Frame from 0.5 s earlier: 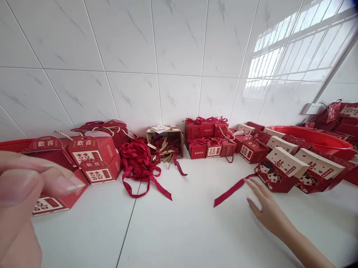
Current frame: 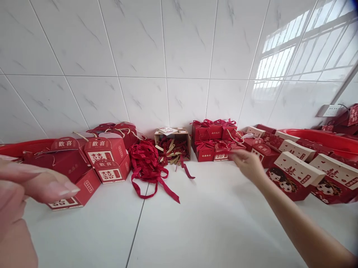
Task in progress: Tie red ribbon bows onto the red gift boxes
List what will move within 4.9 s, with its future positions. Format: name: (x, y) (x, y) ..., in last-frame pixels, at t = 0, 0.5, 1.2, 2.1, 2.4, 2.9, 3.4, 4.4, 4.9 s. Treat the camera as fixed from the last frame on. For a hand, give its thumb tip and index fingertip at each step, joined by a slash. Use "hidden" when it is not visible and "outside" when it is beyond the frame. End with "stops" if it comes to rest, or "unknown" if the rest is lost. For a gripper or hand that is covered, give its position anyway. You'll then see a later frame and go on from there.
red satin ribbon: (235, 152) (235, 164) (214, 175) (232, 221) (228, 220) (225, 220) (224, 232) (231, 188) (204, 207)
small red gift box with rounded flaps: (105, 151) (103, 152) (101, 149) (189, 213) (194, 210) (196, 209) (205, 219) (202, 216) (200, 218)
right hand: (230, 156)/(224, 155) (232, 142)/(229, 135) (207, 150)/(210, 161) (218, 192)/(228, 207) (216, 193)/(225, 208) (216, 199)/(224, 216) (211, 200)/(216, 218) (235, 169)/(230, 180) (194, 193)/(201, 202)

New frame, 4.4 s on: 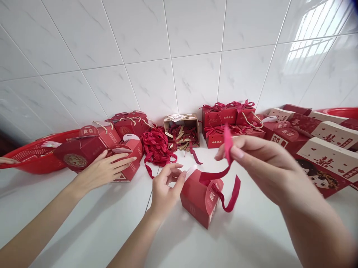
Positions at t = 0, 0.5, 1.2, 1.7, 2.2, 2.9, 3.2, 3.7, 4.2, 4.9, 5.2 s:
red satin ribbon: (223, 171) (203, 190) (204, 196) (185, 177) (201, 202) (209, 207) (201, 212) (200, 211) (193, 210) (198, 204) (200, 205)
small red gift box with rounded flaps: (201, 197) (198, 199) (198, 201) (199, 198) (203, 223) (204, 238) (203, 233) (203, 229) (204, 229) (201, 235) (201, 235)
left hand: (184, 172)/(182, 168) (181, 170)/(179, 168) (185, 171)/(185, 180) (170, 173)/(168, 177) (187, 200)/(182, 212) (175, 213)/(156, 226) (174, 221)/(154, 234) (167, 223)/(153, 237) (179, 257)/(184, 248) (160, 216)/(158, 211) (160, 213)/(158, 211)
right hand: (231, 150)/(226, 164) (194, 176)/(201, 184) (195, 177)/(196, 185) (209, 164)/(217, 173) (211, 201)/(228, 220) (239, 201)/(245, 204) (241, 202)/(244, 215) (243, 196)/(243, 210) (229, 212)/(210, 216) (241, 200)/(242, 200) (254, 197)/(258, 199)

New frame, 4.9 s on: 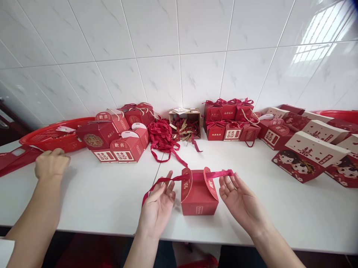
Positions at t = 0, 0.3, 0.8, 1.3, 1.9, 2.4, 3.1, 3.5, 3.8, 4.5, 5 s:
red satin ribbon: (197, 176) (199, 176) (198, 176) (201, 174) (212, 175) (213, 166) (202, 147) (191, 152) (196, 156) (199, 185) (196, 185)
left hand: (166, 184)/(165, 179) (166, 181)/(164, 180) (164, 177)/(162, 175) (156, 169)/(158, 170) (164, 127)/(167, 123) (182, 113)/(190, 115) (199, 148)/(202, 154) (187, 149)/(193, 161) (168, 173)/(170, 164) (177, 185)/(174, 186) (189, 186)/(180, 185)
right hand: (232, 174)/(232, 174) (242, 172)/(245, 173) (252, 171)/(254, 172) (271, 169)/(271, 171) (251, 109)/(247, 118) (232, 103)/(224, 117) (205, 139)/(194, 146) (208, 156)/(191, 154) (238, 153)/(227, 148) (224, 174)/(221, 181) (206, 180)/(219, 184)

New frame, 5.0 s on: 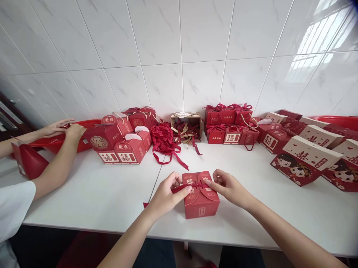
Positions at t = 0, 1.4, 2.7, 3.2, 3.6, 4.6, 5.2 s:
red satin ribbon: (197, 185) (200, 179) (196, 180) (207, 166) (221, 125) (218, 114) (218, 114)
small red gift box with rounded flaps: (200, 196) (200, 200) (196, 192) (206, 174) (218, 134) (217, 122) (217, 122)
red satin ribbon: (181, 162) (181, 162) (181, 162) (181, 162) (181, 162) (174, 155) (187, 166)
left hand: (190, 186)/(181, 186) (193, 186)/(205, 188) (180, 177)/(177, 179) (193, 163)/(194, 161) (201, 179)/(203, 166) (187, 169)/(190, 164) (188, 166)/(190, 168)
right hand: (206, 181)/(219, 185) (202, 189)/(207, 189) (218, 187)/(221, 189) (202, 190)/(211, 164) (214, 142)/(229, 125) (207, 146)/(211, 133) (198, 167)/(193, 156)

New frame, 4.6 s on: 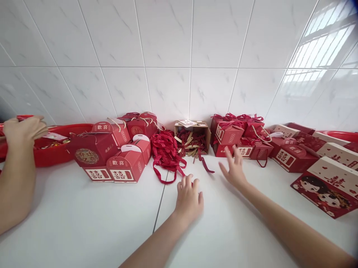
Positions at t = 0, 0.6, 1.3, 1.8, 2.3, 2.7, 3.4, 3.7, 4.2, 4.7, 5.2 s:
small red gift box with rounded flaps: (126, 165) (126, 165) (126, 165) (127, 165) (166, 191) (195, 202) (197, 203) (197, 204) (195, 205) (190, 201) (199, 215)
red satin ribbon: (181, 172) (199, 189) (213, 198) (233, 202) (264, 207) (255, 254) (248, 249) (246, 242) (242, 216) (220, 209) (212, 211)
left hand: (198, 192)/(200, 185) (201, 189)/(202, 192) (213, 197)/(214, 186) (136, 165)/(119, 157) (158, 194)/(161, 181) (188, 188)/(195, 179) (191, 185)/(198, 189) (191, 183)/(195, 187) (183, 174)/(180, 162) (182, 182)/(177, 177) (182, 187)/(185, 197)
right hand: (220, 162)/(225, 147) (212, 189)/(205, 176) (211, 196)/(206, 196) unknown

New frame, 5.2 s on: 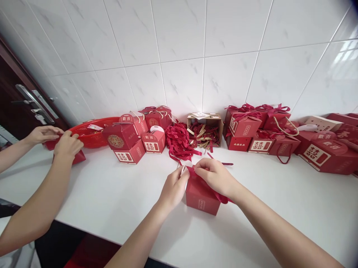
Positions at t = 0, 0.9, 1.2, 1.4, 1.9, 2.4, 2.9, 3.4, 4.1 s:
small red gift box with rounded flaps: (202, 194) (210, 201) (211, 202) (213, 204) (220, 206) stops
red satin ribbon: (215, 192) (219, 195) (221, 196) (223, 198) (217, 186) (220, 178) (220, 178) (220, 178) (215, 179)
plain red tapered gift box: (76, 154) (76, 154) (76, 154) (76, 154) (76, 154) (142, 150) hidden outside outside
left hand: (189, 169)/(191, 178) (195, 182)/(199, 177) (195, 182)/(199, 177) (197, 183)/(199, 175) (184, 174)/(184, 183) (142, 150)/(128, 144) (220, 204)/(231, 180) (195, 191)/(190, 171) (194, 169)/(189, 186)
right hand: (197, 171)/(199, 177) (199, 173)/(209, 179) (200, 175)/(207, 181) (199, 175)/(209, 181) (204, 166)/(203, 169) (262, 211)/(251, 198) outside/(355, 226) (338, 227)/outside (234, 185)/(233, 199)

